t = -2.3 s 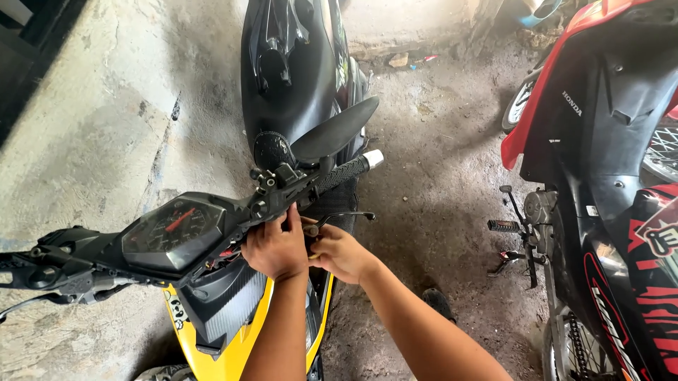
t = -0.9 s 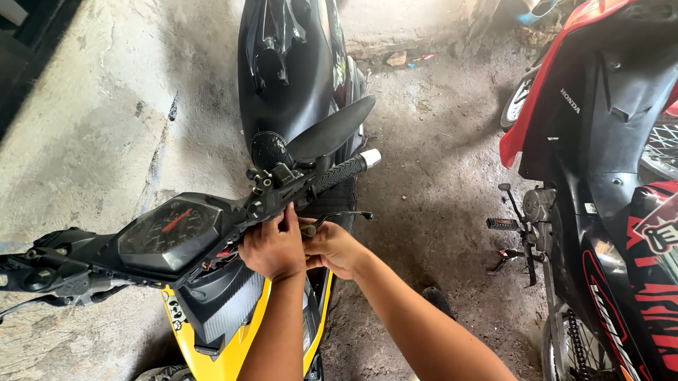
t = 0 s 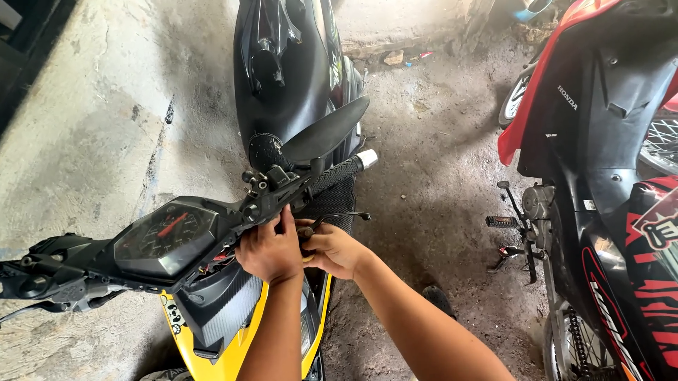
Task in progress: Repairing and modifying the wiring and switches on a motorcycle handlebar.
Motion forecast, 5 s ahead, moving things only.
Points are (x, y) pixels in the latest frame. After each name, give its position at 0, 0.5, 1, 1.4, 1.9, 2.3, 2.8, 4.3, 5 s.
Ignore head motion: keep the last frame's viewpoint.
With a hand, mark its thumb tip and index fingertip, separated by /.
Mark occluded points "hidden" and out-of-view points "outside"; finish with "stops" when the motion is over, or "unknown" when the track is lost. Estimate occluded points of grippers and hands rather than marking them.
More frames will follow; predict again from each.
left hand: (285, 205)/(279, 218) (283, 205)/(277, 217) (279, 247)/(281, 257) (306, 249)/(306, 252) (290, 252)/(309, 249) (302, 244)/(302, 240) (281, 251)/(301, 260) (281, 243)/(304, 261) (295, 258)/(310, 255)
right hand: (299, 245)/(286, 222) (290, 251)/(295, 212) (301, 249)/(294, 212) (298, 240)/(300, 215) (312, 218)/(319, 203) (286, 208)/(284, 201) (286, 207)/(285, 196) (288, 203)/(285, 198) (297, 219)/(297, 213)

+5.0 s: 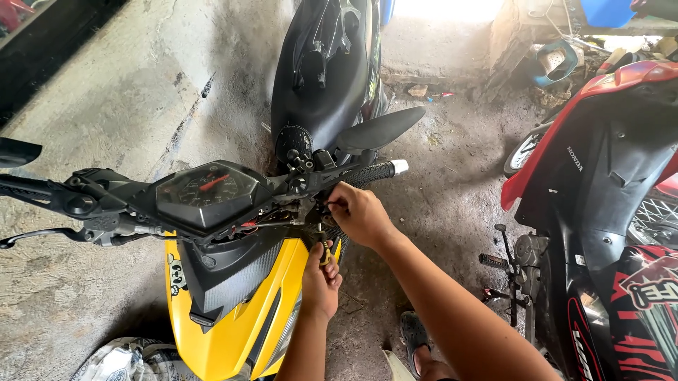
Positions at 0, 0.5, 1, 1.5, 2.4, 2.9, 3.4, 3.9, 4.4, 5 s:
black and yellow screwdriver: (324, 250) (330, 241) (352, 254) (344, 285) outside outside outside outside stops
small dark switch part: hidden hidden hidden (352, 257) (202, 354) (210, 369) outside outside outside outside
left hand: (316, 245)/(328, 245) (336, 246)/(339, 251) (359, 255)/(359, 263) (351, 287)/(342, 290) outside outside outside outside outside outside
right hand: (333, 206)/(334, 201) (342, 205)/(341, 204) (378, 206)/(364, 214) (365, 248)/(351, 252) (193, 346)/(195, 338) (212, 365)/(211, 357) outside outside outside outside

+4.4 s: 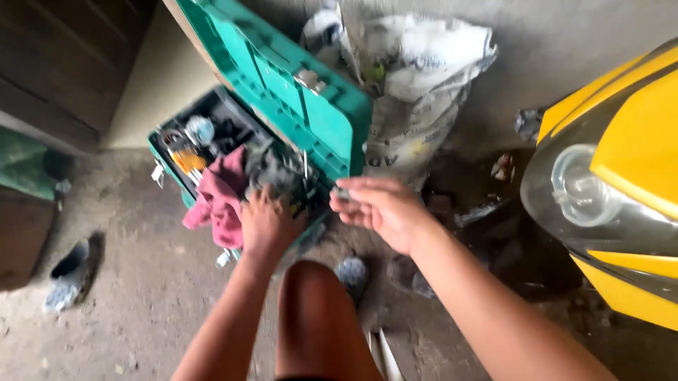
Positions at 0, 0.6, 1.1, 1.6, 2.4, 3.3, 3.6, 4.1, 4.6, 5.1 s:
black and yellow screwdriver: (259, 211) (215, 206) stops
dirty gray rag: (273, 171) (271, 163) (218, 140) (209, 146) (164, 162) stops
small dark switch part: (341, 194) (342, 208) (323, 206) (330, 208) (323, 222) (326, 222) (338, 221) (329, 213) (320, 206) (311, 199)
left hand: (304, 212)/(287, 202) (286, 184)/(277, 174) (213, 132)/(208, 137) (242, 159)/(228, 152) (265, 199)/(229, 176) (295, 193)/(304, 185) (321, 209)/(325, 202) (333, 228)/(329, 221) (323, 230)/(329, 221) (301, 213)/(302, 186)
right hand: (357, 190)/(342, 185) (350, 205)/(340, 199) (330, 202)/(320, 197) (337, 202)/(327, 199) (327, 215)/(316, 211) (337, 217)/(318, 209) (353, 203)/(329, 201) (360, 189)/(324, 202) (355, 191)/(326, 203) (321, 198)/(307, 191)

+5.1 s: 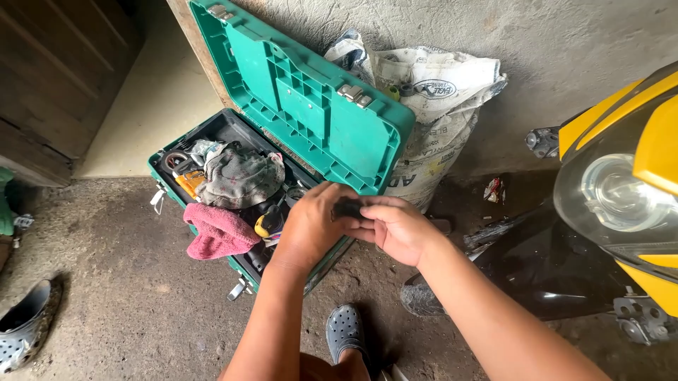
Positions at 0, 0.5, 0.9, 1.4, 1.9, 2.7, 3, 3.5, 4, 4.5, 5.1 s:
left hand: (354, 223)/(354, 196) (335, 216)/(332, 191) (330, 217)/(326, 192) (289, 205)/(278, 194) (275, 203)/(265, 191) outside unknown
right hand: (366, 208)/(350, 202) (350, 206)/(344, 200) (359, 207)/(348, 209) (355, 214)/(348, 212) (376, 234)/(372, 227) outside unknown

